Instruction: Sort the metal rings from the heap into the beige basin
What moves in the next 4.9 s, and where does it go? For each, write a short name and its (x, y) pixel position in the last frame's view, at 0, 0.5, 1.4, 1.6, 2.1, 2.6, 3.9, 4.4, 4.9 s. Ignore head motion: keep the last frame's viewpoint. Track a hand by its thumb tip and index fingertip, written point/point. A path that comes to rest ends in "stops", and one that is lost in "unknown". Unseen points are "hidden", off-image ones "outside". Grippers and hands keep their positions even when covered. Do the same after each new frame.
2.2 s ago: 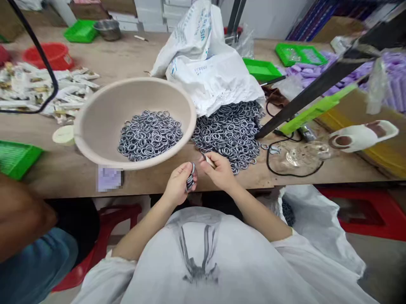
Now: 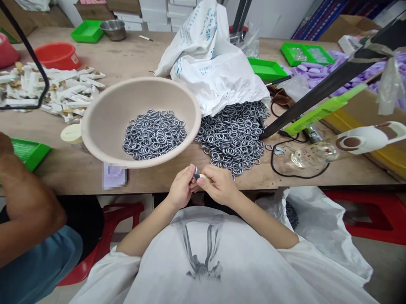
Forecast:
small white-handled knife: (200, 177) (211, 171) (210, 164) (214, 162) (208, 170) (217, 153) (212, 161) (209, 166) (206, 159)
bunch of metal rings: (195, 172) (189, 173) (200, 174) (202, 173) (202, 176) (191, 174) (202, 170) (201, 172) (208, 182)
left hand: (194, 164)/(192, 181) (193, 168)/(196, 167) (203, 165)/(200, 176) (204, 165)/(200, 178) (204, 170)/(200, 183) (195, 164)/(198, 166) (206, 166)/(203, 173) (205, 168)/(199, 179) (212, 177)/(202, 191)
right hand: (197, 179)/(207, 186) (209, 173)/(212, 172) (197, 168)/(204, 168) (203, 162)/(208, 168) (205, 168)/(215, 178) (213, 155)/(213, 156) (205, 161)/(202, 165) (206, 166)/(207, 172) (208, 162)/(212, 173)

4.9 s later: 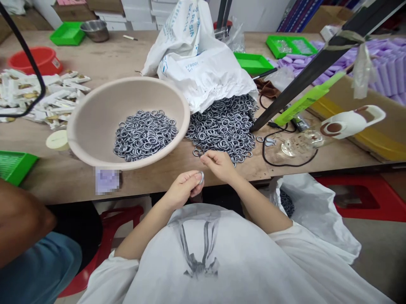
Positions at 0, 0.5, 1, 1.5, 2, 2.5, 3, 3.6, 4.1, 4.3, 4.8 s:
small white-handled knife: (198, 156) (196, 152) (200, 160) (195, 171) (197, 148) (201, 159) (193, 171) (198, 144) (199, 158) (200, 159) (205, 155)
bunch of metal rings: (200, 178) (178, 175) (190, 168) (190, 170) (178, 175) (188, 170) (188, 173) (180, 173) (188, 167) (185, 170) (190, 174)
left hand: (204, 173)/(196, 187) (182, 164)/(184, 167) (194, 162)/(191, 174) (196, 168)/(189, 178) (181, 168)/(184, 164) (191, 160)/(189, 172) (194, 165)/(189, 177) (184, 165)/(186, 163) (190, 157)/(189, 166) (181, 155)/(191, 167) (196, 164)/(192, 173)
right hand: (200, 159)/(205, 169) (194, 154)/(195, 157) (192, 161)/(190, 160) (193, 169)/(201, 175) (198, 151)/(198, 152) (191, 161)/(194, 164) (190, 170)/(199, 176) (199, 146)/(200, 145) (191, 162)/(192, 164) (192, 161)/(191, 161) (196, 155)/(195, 162)

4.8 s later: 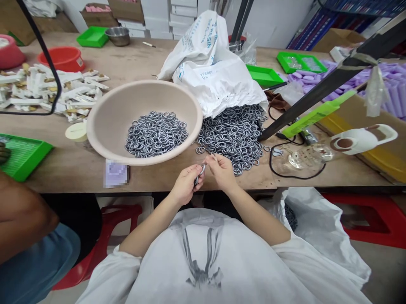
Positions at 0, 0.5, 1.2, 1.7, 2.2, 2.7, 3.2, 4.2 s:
small white-handled knife: (214, 158) (202, 172) (215, 162) (211, 149) (218, 161) (205, 168) (206, 150) (214, 161)
bunch of metal rings: (199, 175) (196, 173) (207, 179) hidden hidden hidden hidden hidden
bunch of metal rings: hidden hidden hidden hidden (205, 163) (202, 163) (196, 171) (202, 170)
left hand: (206, 166)/(200, 175) (201, 168)/(195, 174) (211, 175)/(204, 185) (167, 135)/(171, 133) (209, 159)/(204, 172) (204, 157)/(198, 171) (201, 170)/(200, 177) (206, 163)/(200, 175)
right hand: (205, 157)/(203, 164) (196, 176)/(207, 183) (204, 159)/(208, 168) (206, 150)/(205, 154) (206, 165)/(204, 158) (203, 169)/(208, 177) (200, 152)/(205, 152) (204, 162)/(205, 165)

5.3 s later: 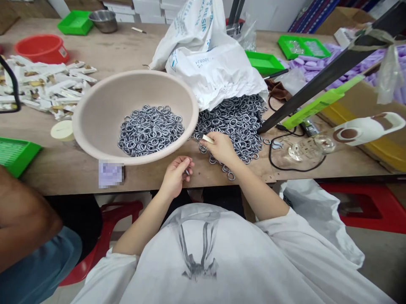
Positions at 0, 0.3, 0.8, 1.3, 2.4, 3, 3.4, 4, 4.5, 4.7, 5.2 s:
small white-handled knife: (207, 139) (207, 150) (203, 156) (208, 163) (209, 152) (207, 156) (204, 159) (205, 158) (204, 162) (209, 155) (204, 166)
bunch of metal rings: (188, 171) (196, 159) (193, 161) (194, 165) (195, 173) (192, 166) (194, 168) (200, 172) (196, 174) (198, 169) (197, 170)
left hand: (191, 158)/(190, 160) (197, 156)/(196, 162) (191, 154)/(195, 162) (194, 157)/(194, 170) (199, 168)/(197, 179) (199, 163)/(197, 164) (197, 159)/(196, 172) (203, 160)/(197, 175) (205, 163)/(198, 173) (201, 160)/(196, 173) (202, 162)/(195, 175)
right hand: (200, 141)/(204, 145) (198, 152)/(203, 159) (194, 158)/(195, 159) (196, 164)/(191, 162) (203, 154)/(207, 153) (200, 159)/(206, 165) (195, 163)/(197, 159) (196, 162)/(199, 161) (196, 165)/(201, 162) (202, 159)/(205, 162) (202, 165)/(209, 172)

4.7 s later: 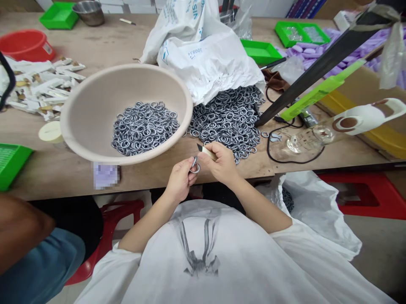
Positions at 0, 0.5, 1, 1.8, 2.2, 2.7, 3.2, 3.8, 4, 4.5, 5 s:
small white-handled knife: (206, 151) (200, 163) (208, 159) (207, 157) (199, 168) (210, 150) (205, 135) (209, 153) stops
small bunch of metal rings: hidden hidden hidden hidden hidden hidden hidden (199, 155) (200, 153) (197, 157) (200, 163)
left hand: (197, 156)/(193, 170) (198, 158)/(192, 173) (194, 157)/(197, 161) (202, 159)/(200, 171) (196, 155)/(195, 169) (197, 159)/(196, 175) (169, 135)/(166, 125) (199, 155)/(198, 155) (200, 158)/(196, 158) (200, 163)/(198, 162) (208, 171)/(205, 171)
right hand: (198, 156)/(202, 159) (198, 162)/(207, 168) (196, 163)/(200, 169) (196, 158)/(201, 161) (197, 169)/(203, 170) (208, 152)/(212, 162) (205, 137)/(207, 135) (198, 152)/(199, 153) (198, 151)/(196, 148) (198, 154)/(199, 162) (199, 152)/(202, 163)

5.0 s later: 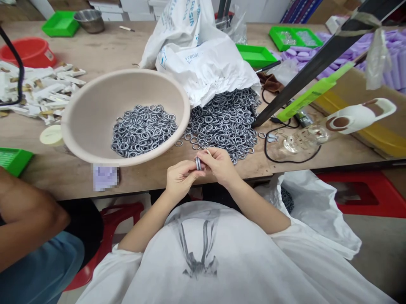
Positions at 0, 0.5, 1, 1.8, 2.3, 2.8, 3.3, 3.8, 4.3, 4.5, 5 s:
small white-handled knife: (209, 153) (207, 152) (204, 164) (202, 168) (210, 159) (202, 146) (191, 141) (196, 150) (204, 145) (192, 163) (197, 148)
small bunch of metal rings: (198, 164) (195, 164) (194, 164) (196, 164) (200, 172) (183, 149) (170, 146) (157, 143) (187, 159) (187, 158) (189, 165)
left hand: (206, 172)/(203, 171) (198, 171)/(197, 172) (197, 174)/(198, 174) (195, 176)/(198, 175) (200, 177)/(202, 176) (179, 158)/(184, 153) unknown
right hand: (197, 153)/(199, 163) (200, 155)/(201, 163) (200, 163)/(212, 173) (198, 168)/(210, 176) (200, 159)/(198, 166) (187, 148)/(183, 145) (185, 143)/(185, 147) (186, 150)/(183, 146) (191, 150)/(190, 154) (187, 164)/(200, 172) (193, 149)/(199, 160)

